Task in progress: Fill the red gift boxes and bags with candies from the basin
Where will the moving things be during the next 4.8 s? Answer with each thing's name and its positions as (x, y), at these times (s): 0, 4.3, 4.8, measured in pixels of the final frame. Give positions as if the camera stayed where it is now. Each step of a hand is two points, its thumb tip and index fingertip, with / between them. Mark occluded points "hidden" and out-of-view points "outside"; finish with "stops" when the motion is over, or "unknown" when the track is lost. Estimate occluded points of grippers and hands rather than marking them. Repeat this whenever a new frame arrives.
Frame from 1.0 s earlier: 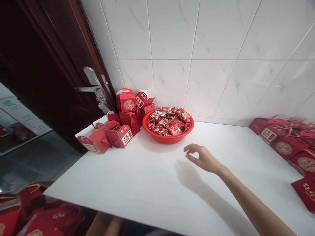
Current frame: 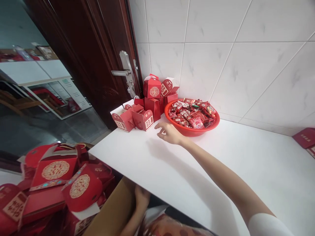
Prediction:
red gift box with cord handles: (143, 120) (163, 140) (162, 140)
right hand: (159, 135)/(154, 130) (170, 142)/(171, 141) (169, 142)/(170, 141)

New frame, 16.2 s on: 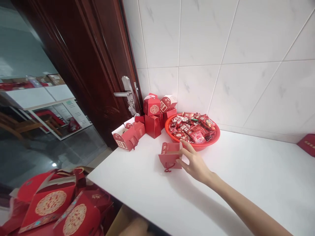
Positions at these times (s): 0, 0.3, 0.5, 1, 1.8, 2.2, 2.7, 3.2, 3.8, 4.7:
red gift box with cord handles: (171, 157) (179, 164) (180, 170) (182, 175) (182, 176) (182, 175) (188, 170) stops
right hand: (179, 159)/(178, 158) (189, 171)/(188, 171) (190, 174)/(188, 175) (196, 170)/(199, 177) (184, 186)/(188, 165) (184, 178)/(190, 159) (193, 166)/(192, 153) (209, 125)/(210, 127) unknown

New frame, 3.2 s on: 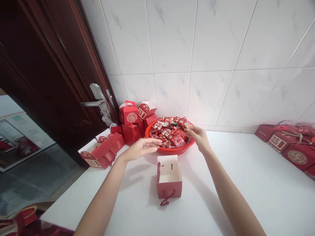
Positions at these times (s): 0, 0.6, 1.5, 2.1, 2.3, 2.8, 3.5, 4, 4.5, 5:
handful of red wrapped candies: hidden hidden hidden hidden hidden hidden hidden (175, 127) (176, 127) (184, 127)
left hand: (159, 150)/(162, 143) (168, 138)/(169, 132) (169, 135)/(171, 131) (174, 130)/(173, 129) (173, 130)/(172, 128) (167, 125)/(166, 119) (171, 131)/(170, 125) (166, 126)/(164, 122) (168, 130)/(167, 124) (164, 131)/(166, 128)

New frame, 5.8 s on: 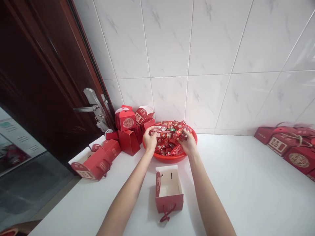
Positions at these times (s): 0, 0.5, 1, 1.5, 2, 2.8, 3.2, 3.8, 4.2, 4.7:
left hand: (156, 133)/(156, 127) (169, 133)/(169, 132) (170, 126)/(170, 128) (173, 129)/(172, 126) (169, 132)/(171, 126) (168, 136)/(171, 132) (170, 139)/(172, 131) (169, 129)/(168, 126) (169, 127)/(168, 127) (168, 126)/(166, 131)

